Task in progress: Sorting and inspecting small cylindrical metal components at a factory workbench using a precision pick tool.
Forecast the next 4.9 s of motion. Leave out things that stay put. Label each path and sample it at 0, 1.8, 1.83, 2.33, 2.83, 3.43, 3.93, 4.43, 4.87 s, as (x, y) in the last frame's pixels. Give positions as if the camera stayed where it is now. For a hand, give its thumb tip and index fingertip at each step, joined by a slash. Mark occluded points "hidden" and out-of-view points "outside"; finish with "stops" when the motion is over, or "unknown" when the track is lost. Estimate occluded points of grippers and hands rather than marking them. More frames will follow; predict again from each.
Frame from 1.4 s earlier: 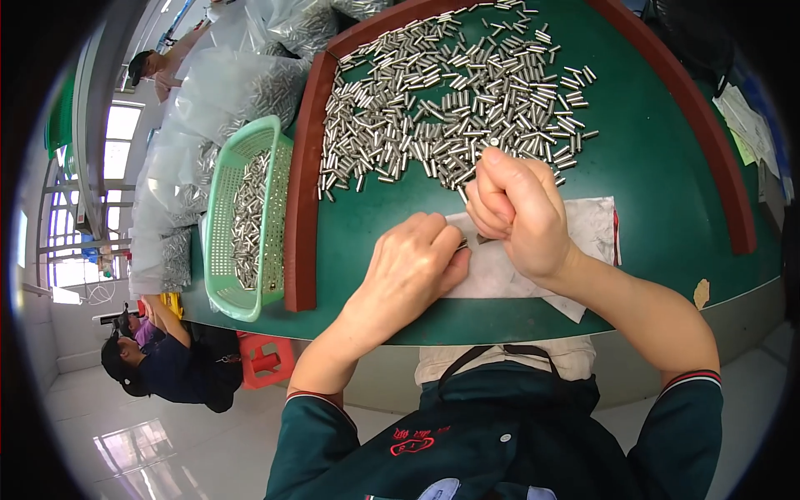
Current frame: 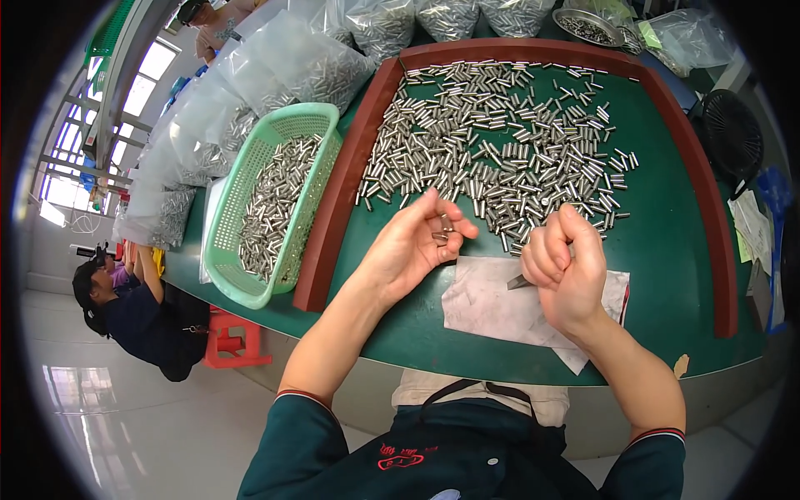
small steel cylindrical pin: hidden (494, 288) (495, 289) (495, 287) (477, 266) (464, 245) hidden hidden hidden
small steel cylindrical pin: hidden (449, 217) (449, 217) (449, 217) (449, 217) (449, 217) (443, 218) (487, 284) (489, 284)
left hand: (426, 190)/(448, 214) (486, 293)/(478, 291) (487, 293)/(478, 291) (487, 293)/(476, 293) (473, 263)/(475, 261) (459, 236)/(478, 237) (432, 221)/(433, 209) (478, 286)/(475, 282) (479, 288)/(477, 284)

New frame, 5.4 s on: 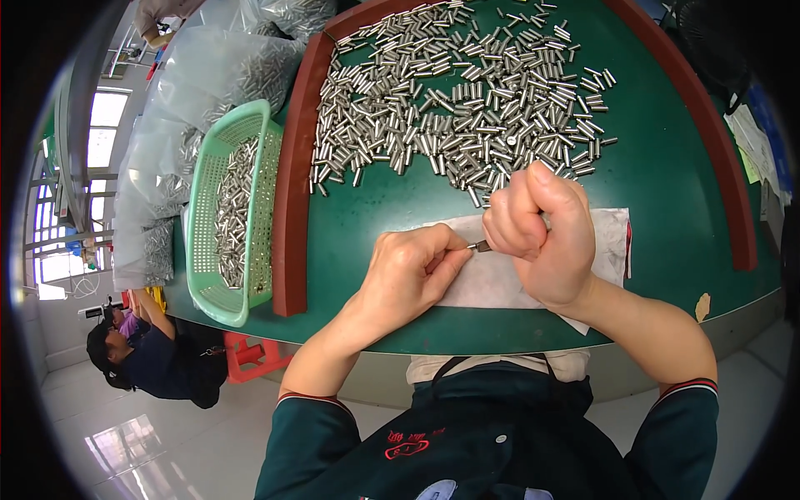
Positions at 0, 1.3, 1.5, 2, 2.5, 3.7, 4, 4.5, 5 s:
small steel cylindrical pin: (470, 246) (414, 203) (412, 198) hidden hidden hidden hidden hidden hidden
small steel cylindrical pin: hidden hidden hidden hidden (407, 162) (416, 185) (408, 190) (404, 186) (391, 185)
left hand: (458, 253)/(455, 249) (402, 198)/(421, 192) (400, 194)/(420, 188) (375, 170)/(377, 168) (407, 171)/(395, 170) (404, 192)/(403, 191) (394, 191)/(408, 185) (393, 185)/(414, 178) (378, 180)/(406, 180)

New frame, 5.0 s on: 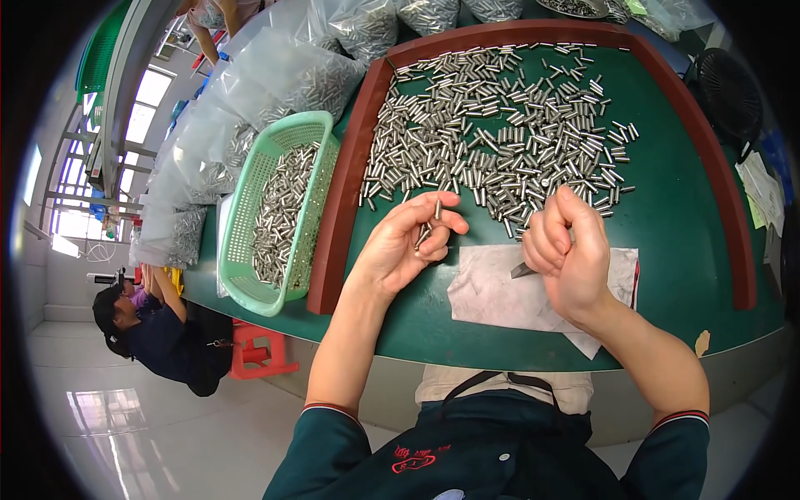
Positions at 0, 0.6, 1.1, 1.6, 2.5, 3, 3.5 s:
small steel cylindrical pin: hidden (473, 202) (447, 210) (446, 212) (496, 277) stops
left hand: (427, 203)/(450, 207) (463, 207)/(465, 197) (436, 209)/(442, 211) (438, 207)/(450, 207) (485, 282)/(477, 280) stops

